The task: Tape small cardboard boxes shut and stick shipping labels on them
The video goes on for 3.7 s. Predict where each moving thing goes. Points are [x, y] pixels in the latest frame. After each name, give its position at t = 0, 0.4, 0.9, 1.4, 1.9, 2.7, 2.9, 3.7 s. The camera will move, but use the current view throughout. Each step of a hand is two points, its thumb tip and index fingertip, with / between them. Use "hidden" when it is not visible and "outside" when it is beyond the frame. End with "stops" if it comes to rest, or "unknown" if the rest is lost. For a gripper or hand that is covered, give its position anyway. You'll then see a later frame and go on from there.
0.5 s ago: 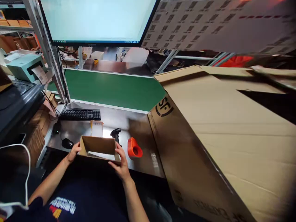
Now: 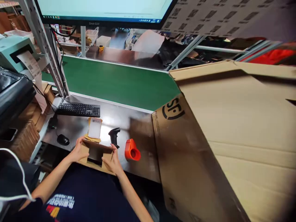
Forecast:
small brown cardboard box: [96, 157] [95, 157] [96, 153] [95, 154] [89, 150] stops
orange tape dispenser: [132, 150] [132, 150] [132, 150] [118, 151] [98, 152] stops
left hand: [89, 154]/[86, 138] [80, 158]/[84, 148] [84, 146]/[83, 146] [84, 145]/[85, 137] [87, 143]/[88, 138] [74, 137]/[74, 140] [77, 138]/[76, 142] [79, 145]/[86, 141]
right hand: [103, 157]/[110, 145] [110, 170]/[108, 155] [124, 154]/[130, 151] unknown

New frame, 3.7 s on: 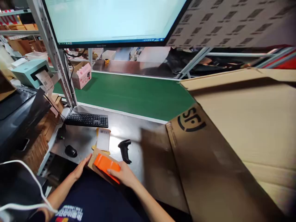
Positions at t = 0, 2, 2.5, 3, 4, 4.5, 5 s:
small brown cardboard box: [96, 163] [88, 155] [85, 161] [84, 162] [99, 156] [104, 156] [107, 158]
orange tape dispenser: [107, 168] hidden [148, 164] [145, 165] stops
yellow packet with white label: [103, 140] [103, 140] [103, 140] [100, 138] [113, 152] [100, 156] [101, 158]
left hand: [87, 157]/[94, 153] [102, 176]/[107, 178] [95, 167]/[106, 154] [83, 175]/[95, 153] [89, 150]/[93, 142] [89, 151]/[88, 147] [92, 146]/[96, 143]

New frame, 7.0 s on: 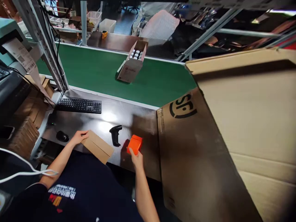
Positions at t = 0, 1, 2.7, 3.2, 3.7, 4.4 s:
small brown cardboard box: [98, 147] [88, 148] [88, 145] [95, 149] [107, 147] [103, 139]
orange tape dispenser: [135, 145] hidden [93, 143] [98, 143] [126, 170] [127, 171]
left hand: [89, 135]/[90, 131] [94, 136]/[92, 140] [87, 132]/[92, 132] [88, 141]/[92, 131] [87, 138]/[89, 130] [92, 159]/[97, 147]

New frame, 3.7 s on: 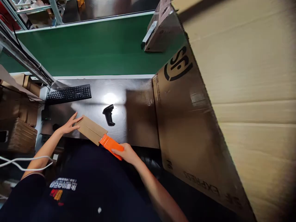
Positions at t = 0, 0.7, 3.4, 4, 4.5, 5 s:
small brown cardboard box: [92, 130] [82, 124] [77, 123] stops
orange tape dispenser: [112, 147] [114, 148] hidden hidden [127, 132] [127, 132]
white shipping label: outside outside outside outside [66, 111] [89, 117]
left hand: [80, 127]/[82, 119] [88, 144]/[92, 132] outside outside [63, 113]/[67, 114] [77, 138]/[80, 135]

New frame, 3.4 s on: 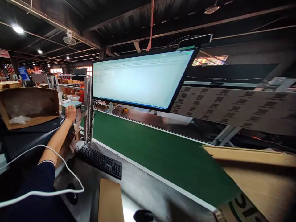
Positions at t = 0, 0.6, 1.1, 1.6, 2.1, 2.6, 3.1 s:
white shipping label: [77, 115] [77, 120] [101, 173] [112, 203] [106, 206] [107, 201] [106, 193]
left hand: [74, 110]/[76, 110] [76, 110]/[78, 110] [103, 174]/[102, 177] outside/[94, 221] [98, 210]/[103, 202] [117, 215]/[117, 194] [109, 179]/[106, 171]

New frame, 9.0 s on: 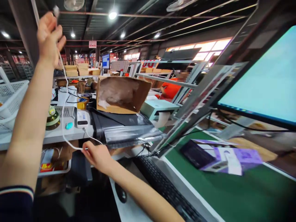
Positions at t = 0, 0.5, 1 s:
white charging cable: [69, 144] [79, 98] hidden
right hand: [83, 149]/[83, 148] [85, 115]/[84, 110] outside

